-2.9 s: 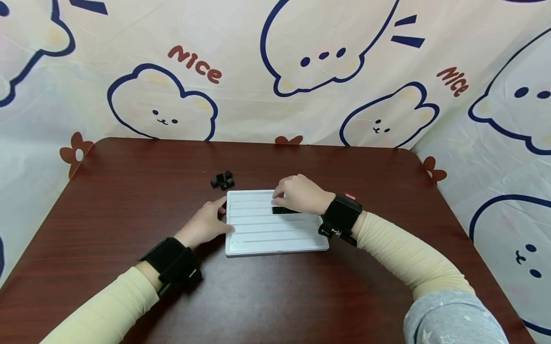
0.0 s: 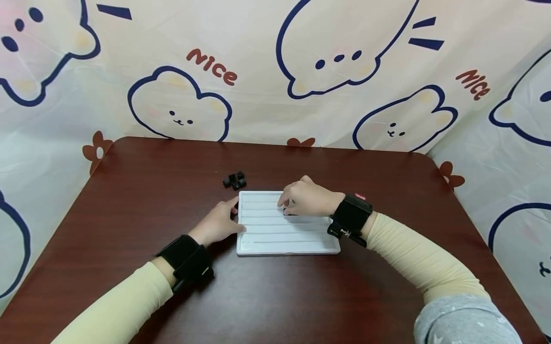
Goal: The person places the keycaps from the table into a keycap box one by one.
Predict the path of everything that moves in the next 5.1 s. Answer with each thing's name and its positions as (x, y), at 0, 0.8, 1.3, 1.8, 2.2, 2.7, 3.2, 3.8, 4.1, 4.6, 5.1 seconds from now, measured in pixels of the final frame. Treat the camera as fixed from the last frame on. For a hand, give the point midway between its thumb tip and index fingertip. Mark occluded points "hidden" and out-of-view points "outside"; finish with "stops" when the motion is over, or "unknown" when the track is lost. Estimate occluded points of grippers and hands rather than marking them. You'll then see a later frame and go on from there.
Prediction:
black keycap: (242, 183) (242, 183) (242, 183) (241, 182) (241, 182) (252, 182) (259, 191) (268, 200) (271, 205) (276, 210) (278, 210)
right hand: (291, 212) (255, 181) (249, 180) (249, 181) (250, 181) (259, 183) (266, 192) (275, 203) (278, 208) (284, 213) (286, 214)

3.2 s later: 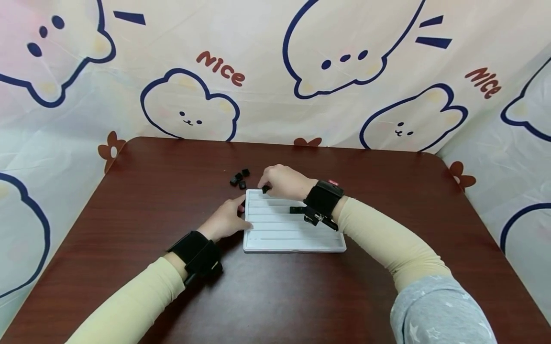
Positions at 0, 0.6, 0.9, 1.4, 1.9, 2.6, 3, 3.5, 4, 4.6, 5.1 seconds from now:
black keycap: (265, 189) (274, 198) (277, 203) (282, 208) stops
right hand: (273, 190) (281, 201) (284, 207) (290, 211) (293, 212) (291, 208) (293, 213) (293, 213) (272, 198) (249, 185) (250, 183)

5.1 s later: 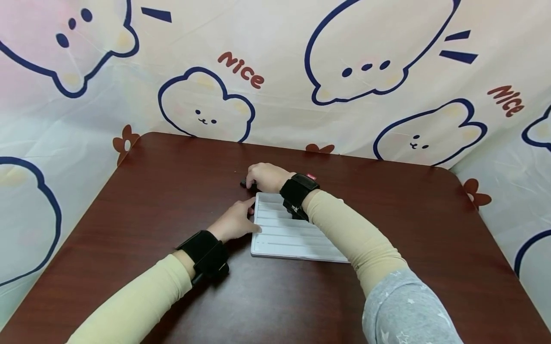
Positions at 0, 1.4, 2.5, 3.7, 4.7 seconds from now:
black keycap: (253, 188) (261, 186) (261, 186) (276, 191) (285, 211)
right hand: (261, 185) (271, 186) (271, 187) (283, 194) (292, 215)

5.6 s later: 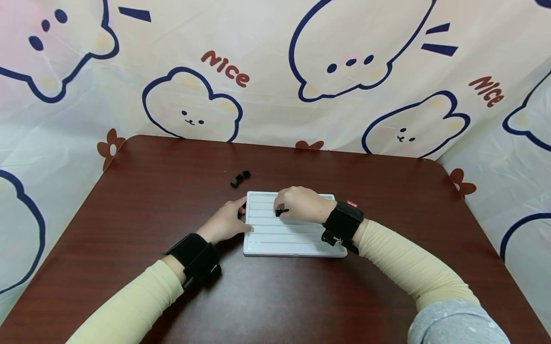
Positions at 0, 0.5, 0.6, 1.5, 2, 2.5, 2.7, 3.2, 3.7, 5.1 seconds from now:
right hand: (288, 216) (286, 209) (287, 212) (286, 215) (286, 215) (287, 215) (287, 216) (283, 207) (253, 184) (241, 187)

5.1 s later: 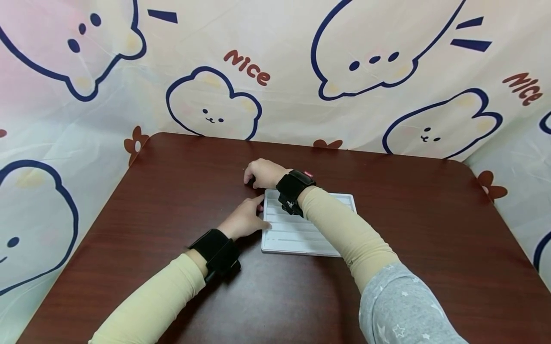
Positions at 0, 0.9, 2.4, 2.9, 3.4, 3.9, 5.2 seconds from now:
black keycap: (251, 181) (260, 184) (280, 197) (283, 201) (284, 203) (285, 206) (287, 209)
right hand: (259, 185) (268, 186) (287, 199) (291, 203) (291, 206) (292, 209) (295, 214)

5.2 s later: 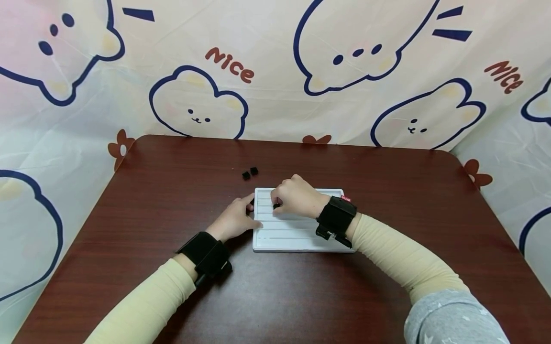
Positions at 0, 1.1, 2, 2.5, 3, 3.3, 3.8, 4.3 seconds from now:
right hand: (285, 212) (286, 211) (284, 208) (277, 184) (262, 172) stops

